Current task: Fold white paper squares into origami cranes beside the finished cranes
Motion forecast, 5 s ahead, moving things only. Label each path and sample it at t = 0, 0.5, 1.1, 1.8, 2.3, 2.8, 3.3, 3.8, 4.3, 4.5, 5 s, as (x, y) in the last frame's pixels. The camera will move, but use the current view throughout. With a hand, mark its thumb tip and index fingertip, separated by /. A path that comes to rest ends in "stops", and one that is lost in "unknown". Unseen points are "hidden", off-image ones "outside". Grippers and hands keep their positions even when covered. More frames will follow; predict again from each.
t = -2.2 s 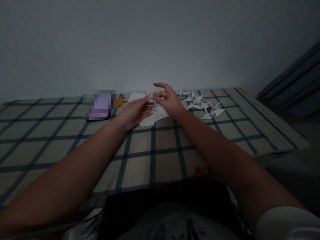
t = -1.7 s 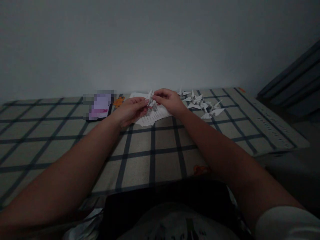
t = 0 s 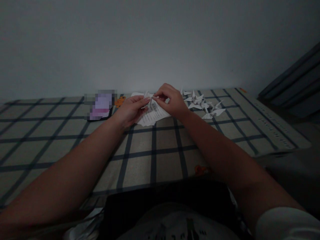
left hand: (152, 100)/(151, 101) (152, 102)/(150, 104) (152, 99)/(150, 101) (150, 97)/(148, 99) (151, 98)/(150, 99) (149, 98)/(147, 99) (150, 97)/(148, 98) (152, 100)/(144, 99) (150, 98)/(145, 98) (152, 100)/(148, 101) (150, 97)/(148, 102)

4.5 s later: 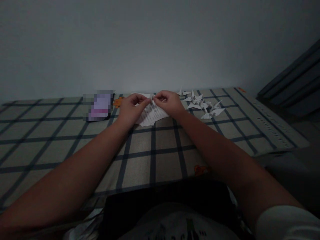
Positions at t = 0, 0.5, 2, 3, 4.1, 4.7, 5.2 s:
white origami crane: (151, 100) (151, 101) (152, 98) (152, 92) (180, 97) (180, 95) (177, 96)
left hand: (151, 100)/(147, 101) (149, 97)/(147, 102) (147, 95)/(146, 101) (143, 94)/(143, 96) (174, 98)/(177, 94) (180, 88)/(177, 88) (171, 98)/(169, 103)
right hand: (154, 100)/(155, 101) (154, 98)/(155, 99) (154, 91)/(157, 98) (162, 89)/(162, 91) (147, 119)/(146, 117) (147, 117)/(148, 120) (164, 92)/(166, 100)

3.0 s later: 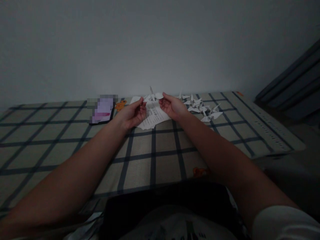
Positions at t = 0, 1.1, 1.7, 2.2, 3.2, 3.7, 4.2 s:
white origami crane: (153, 97) (179, 101) (180, 99) (177, 100) (172, 101) (175, 99) hidden
left hand: (144, 98)/(144, 100) (174, 102)/(176, 98) (179, 92)/(176, 92) (171, 102)/(169, 106) (168, 106)/(168, 104) (173, 106)/(173, 105) (174, 106)/(174, 106)
right hand: (162, 93)/(162, 96) (147, 122)/(146, 120) (148, 120)/(149, 123) (164, 97)/(166, 104) (174, 104)/(175, 100) (183, 98)/(179, 98) (186, 96)/(183, 96)

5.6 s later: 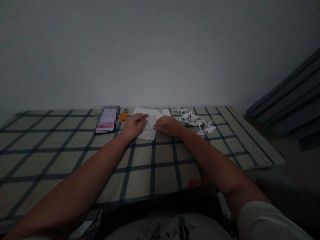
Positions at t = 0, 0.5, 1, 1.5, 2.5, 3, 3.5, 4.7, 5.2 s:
printed white paper sheet: (152, 121) (152, 122) (156, 115) (152, 116) (140, 118) (141, 119) (143, 119) stops
left hand: (145, 120)/(148, 116) (146, 120)/(148, 119) (156, 134)/(158, 125) (155, 131)/(156, 123) (136, 109)/(148, 108) (140, 112)/(147, 109) (149, 118)/(151, 113) (149, 118)/(149, 115) (149, 117)/(148, 116)
right hand: (155, 130)/(155, 128) (157, 122)/(159, 123) (165, 110)/(167, 109) unknown

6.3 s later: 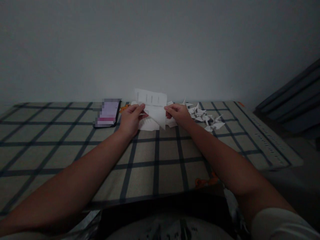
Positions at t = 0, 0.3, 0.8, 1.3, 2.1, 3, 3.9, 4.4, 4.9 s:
printed white paper sheet: (152, 107) (152, 107) (152, 107) (151, 110) (150, 107) (148, 105) (144, 103) (145, 102) (141, 102)
left hand: (145, 105)/(143, 110) (146, 106)/(142, 111) (144, 103)/(140, 110) (137, 101)/(135, 109) (156, 113)/(154, 114) (156, 114)/(154, 119) (154, 112)/(151, 120) (159, 116)/(156, 122) (156, 114)/(153, 122)
right hand: (164, 107)/(166, 114) (164, 107)/(167, 115) (164, 108)/(166, 113) (163, 109)/(165, 113) (163, 110)/(163, 112) (163, 109)/(163, 112) (160, 117)/(160, 119) (160, 115)/(161, 119) (159, 119)/(161, 123)

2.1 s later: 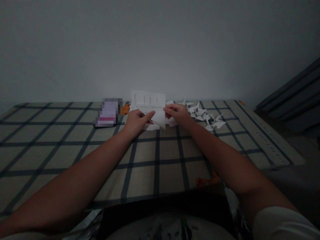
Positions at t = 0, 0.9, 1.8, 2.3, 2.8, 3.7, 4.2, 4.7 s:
printed white paper sheet: (150, 107) (148, 104) (144, 103) (145, 102) (141, 102) (138, 101) (144, 107) (146, 108)
left hand: (156, 112)/(154, 113) (156, 114)/(154, 119) (154, 112)/(151, 119) (159, 115)/(156, 122) (156, 114)/(154, 122) (155, 113)/(154, 117) (156, 115)/(152, 104) (158, 117)/(155, 110)
right hand: (163, 109)/(164, 112) (163, 109)/(163, 111) (160, 116)/(160, 119) (160, 115)/(161, 119) (159, 119)/(161, 123) (158, 122)/(160, 125) (159, 114)/(162, 120) (161, 112)/(162, 118)

